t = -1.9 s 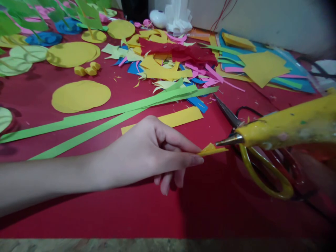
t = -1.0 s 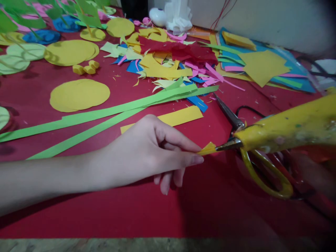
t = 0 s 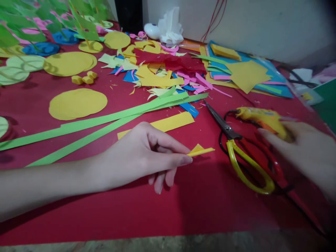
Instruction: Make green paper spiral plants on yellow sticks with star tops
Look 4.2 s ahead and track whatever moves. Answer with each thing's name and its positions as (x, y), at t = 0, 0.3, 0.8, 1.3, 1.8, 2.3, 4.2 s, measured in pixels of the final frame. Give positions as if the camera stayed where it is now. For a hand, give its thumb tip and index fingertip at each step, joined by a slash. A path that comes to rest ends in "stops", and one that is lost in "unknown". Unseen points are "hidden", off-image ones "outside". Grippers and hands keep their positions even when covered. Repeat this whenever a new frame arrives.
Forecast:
yellow rolled paper stick: (190, 155) (191, 157) (192, 160) (193, 161) (195, 165) (196, 168) (203, 162)
left hand: (191, 159)/(196, 166) (190, 161)/(198, 168) (191, 167)/(195, 176) (191, 167)/(197, 178) (188, 169)/(195, 184) (191, 173)/(188, 198) (178, 173)/(195, 160)

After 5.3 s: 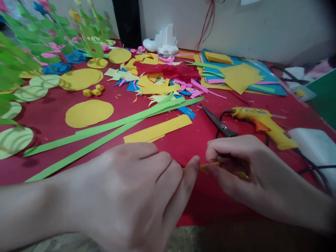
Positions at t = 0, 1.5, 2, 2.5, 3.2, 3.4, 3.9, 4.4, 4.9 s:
yellow rolled paper stick: (201, 167) (198, 163) (196, 159) (201, 151) (198, 154) (197, 154) (198, 154) (200, 155) (202, 158)
right hand: (206, 167)/(225, 178) (206, 169)/(217, 176) (209, 171)/(219, 176) (220, 153)/(219, 165) (220, 154)/(217, 160) (222, 155)/(216, 162) (222, 155)/(229, 168) (226, 158)/(219, 163) (226, 158)/(232, 176)

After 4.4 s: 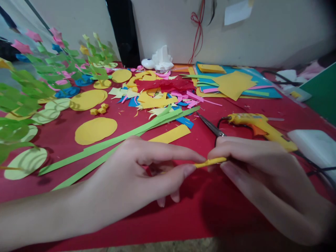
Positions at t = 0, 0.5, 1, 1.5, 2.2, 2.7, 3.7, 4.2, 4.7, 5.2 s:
yellow rolled paper stick: (197, 166) (198, 169) (208, 166) (218, 161) (203, 176) (201, 183) (202, 179) (215, 170) (206, 175) (206, 174)
left hand: (187, 170)/(207, 166) (188, 174)/(205, 168) (178, 181)/(201, 169) (182, 180)/(207, 172) (194, 180)/(199, 174) (182, 181)/(193, 185) (191, 166)/(192, 168) (186, 153)/(187, 155) (192, 163)/(194, 163) (199, 173)/(186, 168)
right hand: (220, 168)/(215, 173) (220, 168)/(227, 186) (223, 172)/(244, 194) (221, 168)/(232, 186) (220, 182)/(227, 194) (218, 189)/(227, 204) (202, 189)/(201, 201) (210, 166)/(211, 185) (210, 182)/(201, 169) (210, 180)/(202, 169)

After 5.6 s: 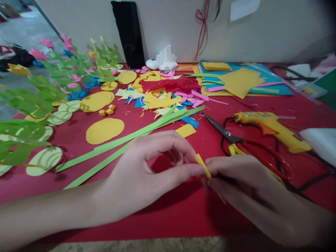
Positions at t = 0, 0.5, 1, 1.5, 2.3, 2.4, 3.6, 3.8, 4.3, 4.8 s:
yellow rolled paper stick: (209, 176) (211, 174) (220, 169) (217, 167) (211, 164) (211, 164) (212, 167) (216, 173) (213, 175) (208, 178)
left hand: (203, 166)/(196, 167) (194, 158)/(191, 164) (186, 146)/(190, 154) (194, 158)/(201, 153) (186, 148)/(190, 158) (189, 151)/(194, 162) (184, 140)/(185, 152) (189, 150)/(187, 157) (190, 146)/(188, 164) (197, 159)/(195, 157)
right hand: (215, 184)/(208, 180) (214, 172)/(216, 188) (224, 170)/(217, 166) (210, 167)/(214, 182) (205, 169)/(211, 182) (203, 168)/(208, 181) (213, 162)/(205, 180) (213, 163)/(210, 187) (212, 170)/(208, 190) (202, 177)/(204, 187)

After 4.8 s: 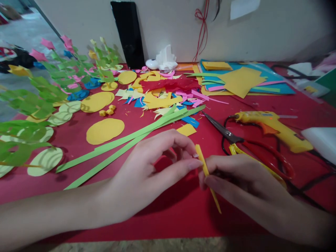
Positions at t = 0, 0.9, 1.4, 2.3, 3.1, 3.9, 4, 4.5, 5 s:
yellow rolled paper stick: (208, 178) (208, 180) (210, 180) (213, 175) (222, 181) (228, 193) (228, 192) (218, 135) (225, 150)
left hand: (197, 159)/(195, 157) (192, 157)/(191, 160) (198, 158)/(194, 160) (193, 160)/(192, 166) (196, 156)/(187, 158) (183, 161)/(199, 161) (184, 161)/(196, 161) (189, 149)/(189, 155) (204, 177)/(210, 186)
right hand: (202, 177)/(204, 187) (204, 178)/(207, 185) (206, 181)/(202, 180) (204, 171)/(225, 191) (210, 165)/(217, 195) (203, 171)/(220, 190) (202, 171)/(218, 190) (208, 152)/(207, 153) (218, 161)/(228, 172)

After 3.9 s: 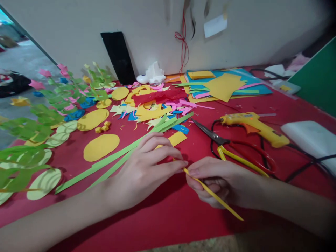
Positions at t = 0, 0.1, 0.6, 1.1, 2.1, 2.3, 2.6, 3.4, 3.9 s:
yellow rolled paper stick: (212, 193) (212, 192) (199, 141) (204, 155) (196, 168) (187, 177) (185, 176) (187, 179) (187, 182)
left hand: (173, 169)/(187, 167) (174, 168)/(185, 167) (176, 157)/(178, 162) (190, 181)/(196, 189) (198, 196)/(205, 193) (193, 183)/(200, 203) (188, 183)/(193, 198) (192, 183)/(196, 202) (192, 187)/(196, 205)
right hand: (190, 176)/(204, 192) (189, 176)/(203, 192) (191, 158)/(191, 159) (197, 165)/(204, 174) (205, 155)/(205, 161) (199, 163)/(202, 170) (203, 160)/(201, 166) (219, 143)/(207, 164) (207, 167)/(217, 178)

